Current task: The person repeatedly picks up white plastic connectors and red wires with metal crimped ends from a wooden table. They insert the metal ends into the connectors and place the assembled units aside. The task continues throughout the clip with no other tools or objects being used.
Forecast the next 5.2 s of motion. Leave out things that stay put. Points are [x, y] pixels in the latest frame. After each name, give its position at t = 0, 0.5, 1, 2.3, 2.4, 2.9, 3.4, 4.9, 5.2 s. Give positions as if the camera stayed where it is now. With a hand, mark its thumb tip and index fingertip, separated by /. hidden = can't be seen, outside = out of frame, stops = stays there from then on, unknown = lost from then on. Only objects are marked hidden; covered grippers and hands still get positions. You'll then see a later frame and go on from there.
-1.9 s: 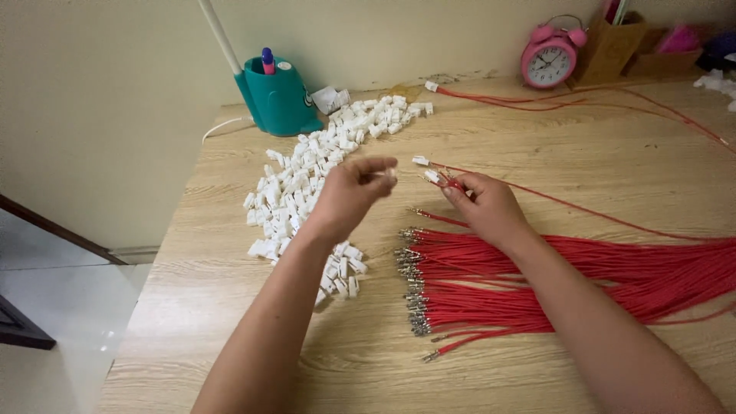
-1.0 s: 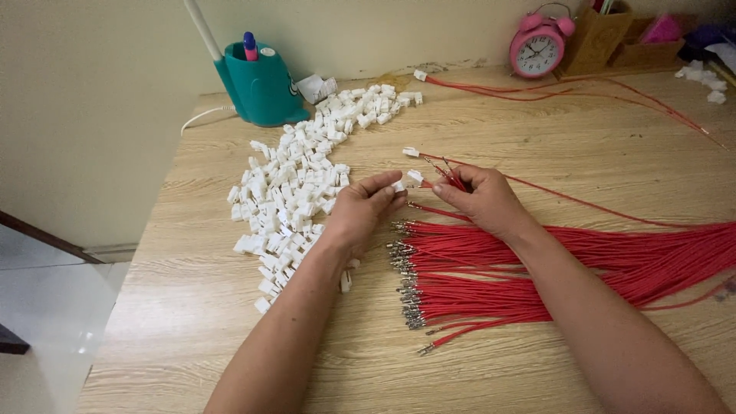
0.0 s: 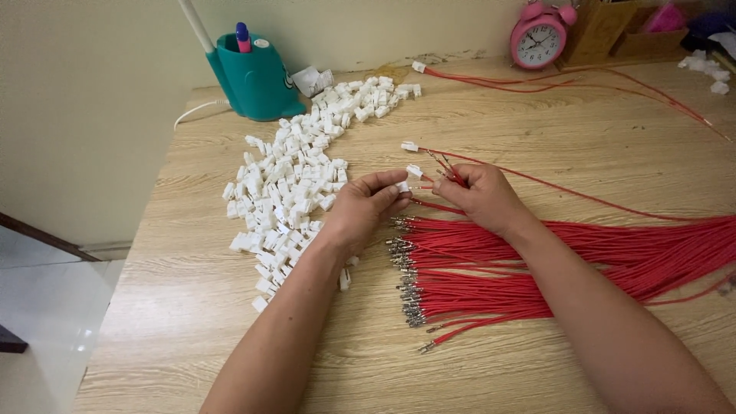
small bunch of red wires: [454, 178] [454, 184] [449, 181] [444, 179] [443, 181] [438, 182] [441, 178] stops
white plastic connector: [403, 186] [412, 190] [414, 179] [432, 156] [430, 157] [418, 165] [411, 174] stops
left hand: [397, 191]/[404, 175] [406, 193]/[412, 178] [406, 184]/[410, 171] [341, 183]/[340, 172] [345, 181]/[341, 168] [350, 188]/[350, 181] [389, 181]/[396, 169] [391, 180]/[394, 163] [392, 177]/[387, 168]
right hand: [436, 185]/[442, 196] [432, 191]/[438, 196] [428, 184]/[435, 190] [437, 186]/[437, 180] [436, 189]/[437, 181] [432, 191]/[433, 191] [437, 185]/[433, 193] [439, 190]/[441, 190] [436, 187]/[441, 185]

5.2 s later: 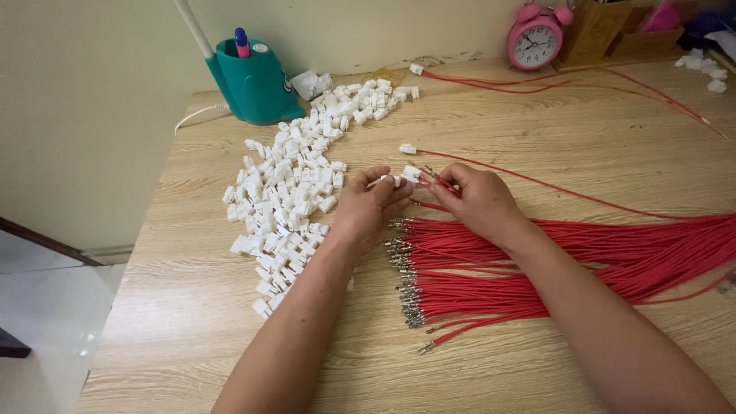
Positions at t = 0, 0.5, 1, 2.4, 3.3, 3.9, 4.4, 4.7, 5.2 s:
white plastic connector: [391, 179] [400, 174] [402, 174] [420, 179] stops
left hand: [390, 179]/[385, 170] [407, 175]/[399, 168] [408, 175]/[402, 166] [417, 177]/[415, 169] [414, 179]/[412, 170] [419, 181]/[416, 172] [422, 179]/[419, 170] [420, 181]/[417, 173] [401, 180]/[405, 172]

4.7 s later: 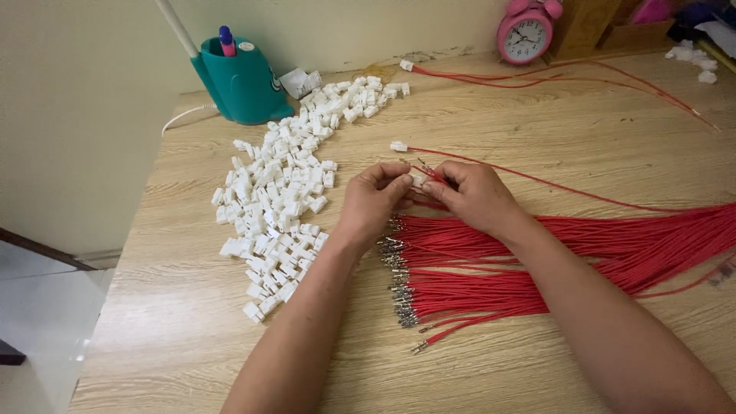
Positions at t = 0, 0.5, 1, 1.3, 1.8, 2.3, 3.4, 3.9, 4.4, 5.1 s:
small bunch of red wires: [438, 178] [440, 175] [425, 186] [424, 182] [437, 171] [428, 175] [427, 181] [425, 174] [423, 176] [431, 179]
white plastic connector: hidden [398, 182] [394, 183] [401, 173] [417, 152] [411, 157] [407, 160] stops
white plastic connector: [416, 181] [413, 177] [411, 176] [416, 172] [432, 155] [428, 160] stops
left hand: [411, 179]/[408, 171] [392, 179]/[396, 170] [384, 190]/[394, 175] [385, 188]/[390, 174] [393, 195]/[397, 190] [397, 209]/[399, 203] [335, 167]/[339, 152] [339, 163]/[337, 162] [346, 145]/[345, 135] [383, 163]/[382, 162]
right hand: [429, 186]/[430, 186] [432, 184]/[435, 182] [422, 196]/[419, 190] [423, 193]/[423, 188] [434, 183]/[436, 177] [416, 202]/[418, 201] [423, 192]/[428, 192] [423, 186]/[422, 192] [421, 187]/[425, 191] [428, 187]/[428, 195]

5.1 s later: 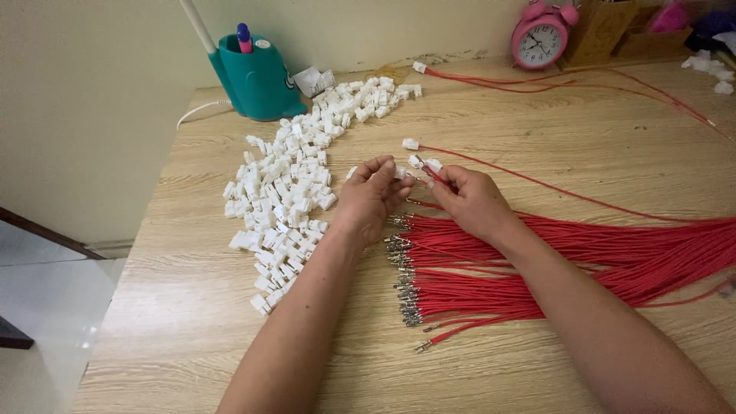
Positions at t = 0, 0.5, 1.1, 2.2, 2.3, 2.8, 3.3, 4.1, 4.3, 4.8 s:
white plastic connector: [398, 173] [401, 175] [404, 174] [407, 178] stops
left hand: [392, 162]/[391, 162] [394, 162]/[393, 166] [397, 172]/[397, 166] [412, 178]/[407, 170] [412, 176]/[407, 169] [411, 177]/[407, 168] [414, 180]/[408, 167] stops

